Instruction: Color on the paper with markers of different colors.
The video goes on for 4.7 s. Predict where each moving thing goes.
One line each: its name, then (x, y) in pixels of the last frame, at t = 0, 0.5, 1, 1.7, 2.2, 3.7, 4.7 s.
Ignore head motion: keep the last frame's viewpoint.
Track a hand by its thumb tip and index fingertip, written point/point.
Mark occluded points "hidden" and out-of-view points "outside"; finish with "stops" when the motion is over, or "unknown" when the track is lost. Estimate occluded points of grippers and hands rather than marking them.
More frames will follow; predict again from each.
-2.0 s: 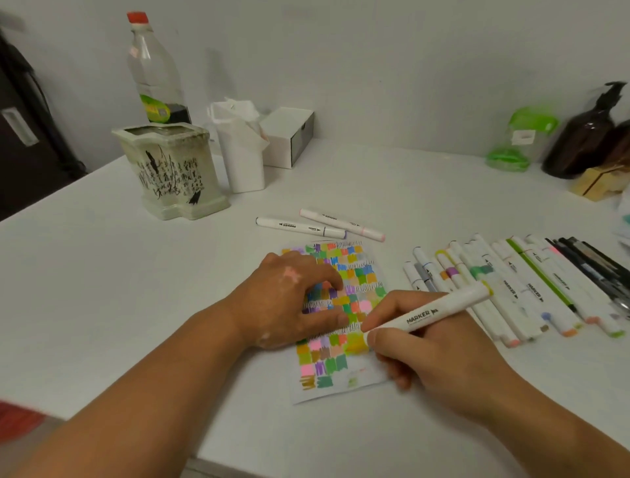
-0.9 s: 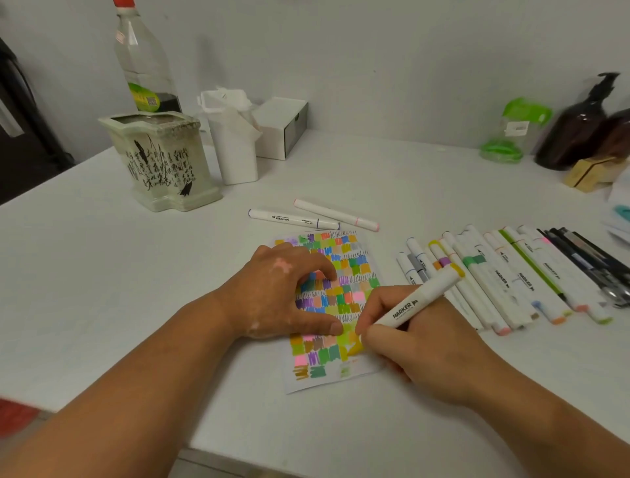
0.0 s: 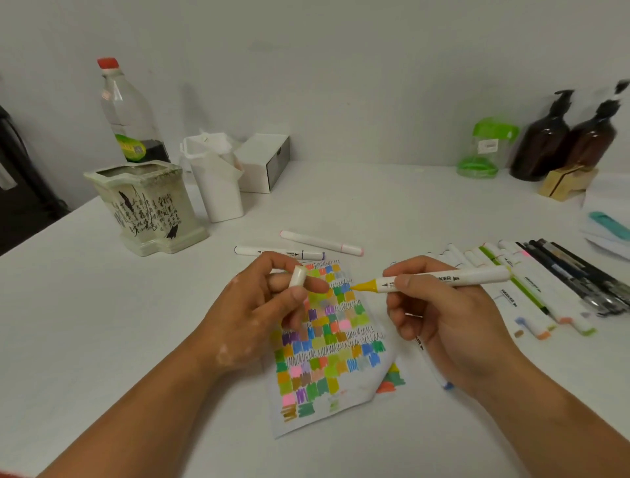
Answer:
white marker with yellow tip: (435, 280) (398, 295) (382, 298) (443, 289) hidden hidden hidden
white cap of yellow marker: (298, 278) (324, 304) (315, 296) (420, 254) hidden hidden hidden
white marker with pink tip: (322, 242) (322, 242) (322, 242) (322, 242) (322, 242) (361, 281) (393, 340)
left hand: (305, 288)/(309, 279) (324, 310)/(338, 303) (317, 298)/(330, 292) (285, 280)/(291, 279) (286, 285)/(284, 292) (321, 294)/(339, 285) (321, 341)/(318, 304)
right hand: (394, 285)/(385, 282) (370, 299)/(358, 293) (365, 301)/(349, 287) (431, 286)/(436, 278) (398, 253)/(398, 250) (314, 297)/(328, 284) (328, 363)/(332, 358)

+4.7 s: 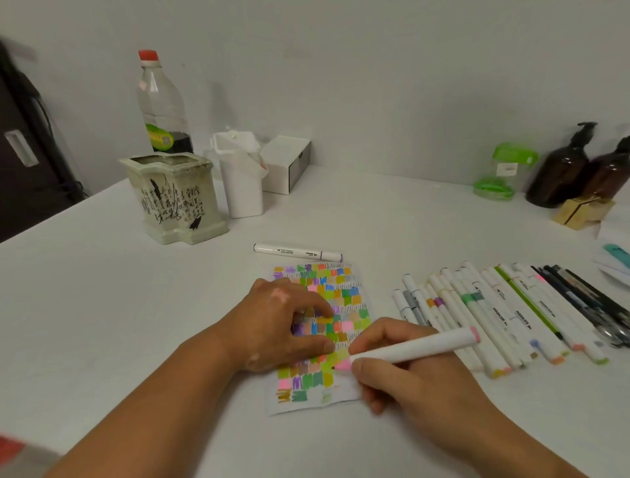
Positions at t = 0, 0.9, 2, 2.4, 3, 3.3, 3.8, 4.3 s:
white marker with pink tip: (411, 350) (402, 351) (405, 352) (401, 355) (457, 303) (448, 302) (416, 314) (383, 308)
white cap of pink marker: hidden hidden hidden hidden (321, 281) (339, 297) (340, 309) (317, 288)
left hand: (338, 344)/(334, 308) (339, 356)/(334, 312) (339, 356)/(334, 312) (338, 356)/(333, 312) (322, 288)/(331, 276) (336, 297)/(353, 294) (341, 307)/(358, 308) (319, 288)/(323, 282)
right hand: (350, 365)/(354, 361) (345, 372)/(354, 372) (348, 371)/(356, 374) (345, 371)/(350, 372) (415, 304)/(405, 297) (410, 303)/(407, 300) (384, 313)/(377, 306) (438, 292)/(384, 292)

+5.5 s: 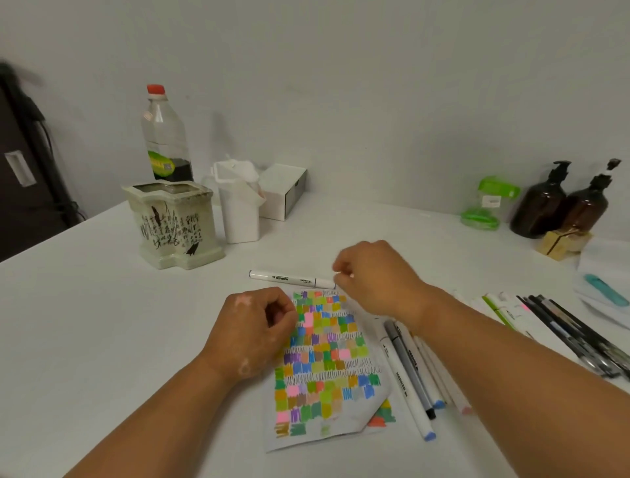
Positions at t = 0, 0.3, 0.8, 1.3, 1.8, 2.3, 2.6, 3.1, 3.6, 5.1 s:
white marker with purple tip: (292, 279) (290, 278) (354, 262) (364, 315) (367, 327) (409, 332) (393, 366) (379, 371) (382, 371) (427, 327)
left hand: (296, 312)/(295, 317) (297, 311)/(296, 318) (299, 311)/(299, 317) (330, 332)/(337, 322) (341, 333)/(352, 332) (338, 374)/(330, 339) (325, 369)/(316, 335) (318, 367)/(310, 336) (319, 368)/(311, 337) (322, 333)/(332, 319)
right hand: (337, 271)/(333, 268) (310, 283)/(303, 272) (348, 276)/(346, 264) (340, 317)/(347, 315) (329, 331)/(342, 327) (374, 329)/(364, 333) (335, 378)/(339, 373) (329, 386)/(331, 384) (331, 390)/(336, 388) (393, 327)/(389, 326)

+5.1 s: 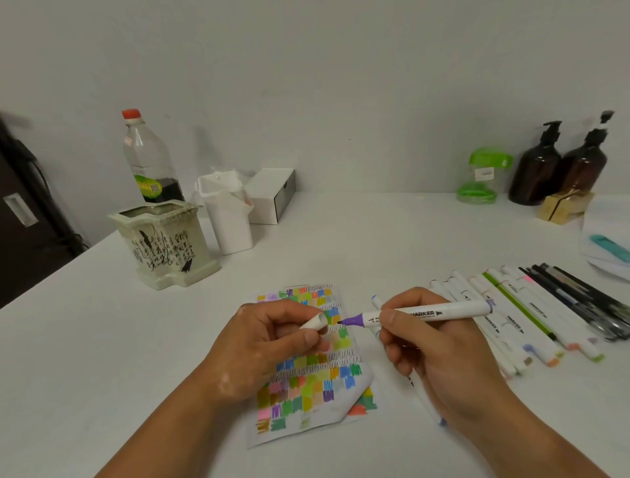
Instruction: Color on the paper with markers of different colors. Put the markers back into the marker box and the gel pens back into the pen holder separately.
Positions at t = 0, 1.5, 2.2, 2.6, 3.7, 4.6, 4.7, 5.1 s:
white marker with purple tip: (418, 314) (386, 343) (364, 319) (364, 319) hidden hidden hidden (396, 104)
white cap of purple marker: (314, 324) (363, 312) (353, 304) (353, 304) hidden hidden hidden hidden
white plastic marker box: (226, 213) (226, 213) (231, 215) (245, 214) (309, 298) (307, 275) (310, 276) (324, 274)
bunch of white markers with blue, purple, pink and yellow ends: hidden (398, 342) hidden hidden (394, 343) (396, 326) (395, 320) (391, 153)
left hand: (316, 334)/(325, 318) (294, 319)/(291, 320) (236, 195)/(227, 176) (248, 195)/(241, 189) (329, 346)/(292, 255) (329, 315)/(276, 229) (331, 317)/(279, 231) (344, 325)/(290, 230)
right hand: (384, 319)/(380, 319) (378, 351)/(383, 335) (349, 318)/(379, 328) (353, 314)/(382, 323) (380, 343)/(414, 319) (368, 333)/(382, 320) (370, 319)/(387, 311) (346, 143)/(350, 143)

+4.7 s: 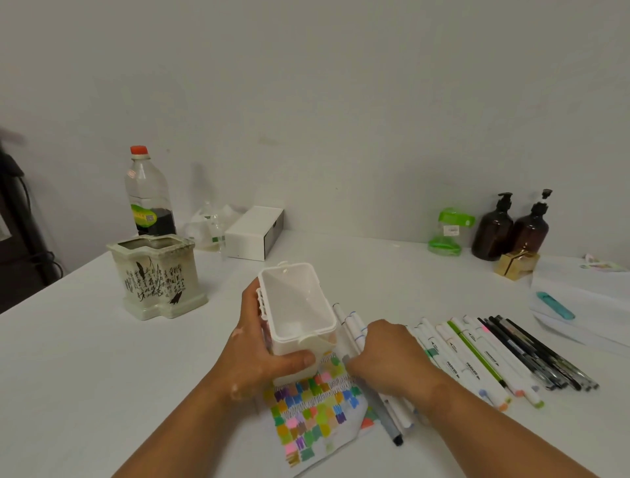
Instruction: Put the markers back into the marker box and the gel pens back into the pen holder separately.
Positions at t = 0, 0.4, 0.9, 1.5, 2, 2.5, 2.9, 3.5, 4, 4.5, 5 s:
white marker with yellow tip: hidden (350, 245) (329, 297) (303, 359) (317, 369) (310, 372) (304, 370) (309, 370) hidden hidden hidden
white marker with pink tip: hidden (372, 205) (286, 294) (321, 328) (347, 352) (342, 357) (339, 358) (343, 364) hidden hidden hidden
white marker with purple tip: hidden (380, 195) (282, 314) (315, 338) (325, 354) (316, 356) (311, 356) hidden hidden hidden hidden
white plastic marker box: (297, 318) (310, 315) (284, 304) (313, 319) (330, 327) (325, 329) (321, 329) (323, 331) (317, 327) (337, 317) (350, 304)
bunch of white markers with blue, purple, pink and yellow ends: (370, 363) (375, 230) (293, 310) (313, 350) (340, 361) (332, 364) (327, 363) (336, 366) (342, 357) (349, 348) (361, 329)
bunch of gray, yellow and white markers: hidden (420, 402) (420, 402) (420, 402) (405, 391) (391, 379) (440, 272) (362, 281) (326, 332) (332, 338) (344, 319)
bunch of white markers with green, peach and brown ends: (443, 368) (443, 368) (443, 368) (443, 368) (443, 368) (443, 368) (443, 368) (443, 368) (443, 368) (443, 368) (424, 377)
left hand: (316, 359)/(273, 275) (326, 366)/(283, 275) (323, 349)/(299, 313) (331, 366)/(299, 280) (344, 371)/(304, 285) (338, 369)/(302, 282) (338, 368)/(305, 281) (340, 373)/(308, 281) (337, 372)/(308, 291) (346, 364)/(318, 279) (358, 346)/(331, 269)
right hand: (347, 360)/(363, 354) (341, 220)/(343, 216) (270, 329)/(269, 296) (301, 346)/(318, 314) (377, 383)/(409, 373) (366, 372)/(380, 373) (401, 241)/(415, 254) (326, 258)/(347, 290) (281, 348)/(296, 314) (360, 285)/(376, 297) (401, 376)/(429, 366)

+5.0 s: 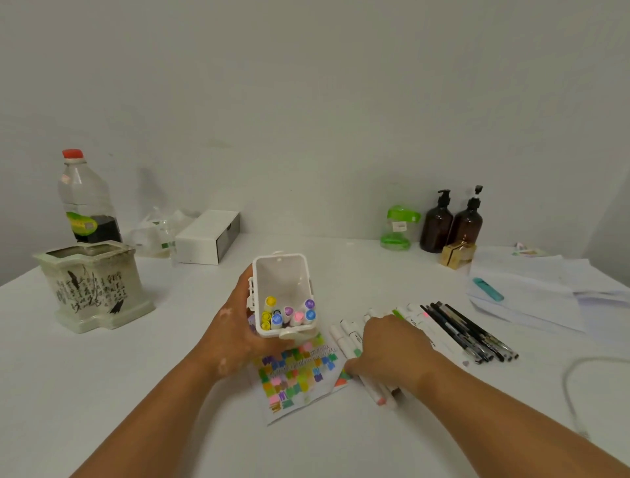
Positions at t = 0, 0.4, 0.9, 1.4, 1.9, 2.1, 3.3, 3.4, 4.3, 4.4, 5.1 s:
white plastic marker box: (283, 296) (286, 307) (287, 306) (282, 314) (283, 308) (290, 309) (292, 311) (293, 311) (291, 316) (291, 311) (320, 304)
bunch of white markers with blue, purple, pink and yellow ends: (292, 318) (290, 336) (290, 332) (289, 333) (289, 333) (296, 336) (296, 338) (298, 339) (299, 340) (299, 336) (330, 328)
bunch of gray, yellow and white markers: (279, 310) (281, 327) (282, 325) (278, 326) (274, 326) (280, 327) (282, 330) (283, 331) (283, 333) (282, 328) (309, 321)
bunch of white markers with green, peach and brown ends: (366, 363) (355, 349) (366, 243) (278, 254) (286, 318) (293, 317) (295, 321) (296, 321) (295, 323) (294, 318) (321, 312)
bunch of white markers with orange, tan and pale blue ends: (399, 350) (399, 350) (399, 350) (399, 350) (399, 350) (399, 350) (385, 247) (380, 230) (289, 311) (294, 306) (322, 300)
left hand: (298, 338)/(273, 265) (296, 346)/(269, 271) (300, 342)/(271, 268) (288, 345)/(269, 287) (299, 347)/(271, 272) (299, 349)/(271, 275) (304, 347)/(277, 273) (305, 349)/(276, 273) (286, 348)/(276, 297) (297, 349)/(278, 283) (325, 336)/(301, 271)
right hand: (346, 364)/(371, 351) (344, 361)/(357, 354) (345, 236)/(344, 233) (255, 272)/(269, 259) (267, 302)/(285, 296) (353, 269)/(356, 278) (357, 239)/(362, 262) (349, 214)/(349, 237) (273, 282)/(279, 269) (292, 270)/(296, 267) (404, 339)/(429, 343)

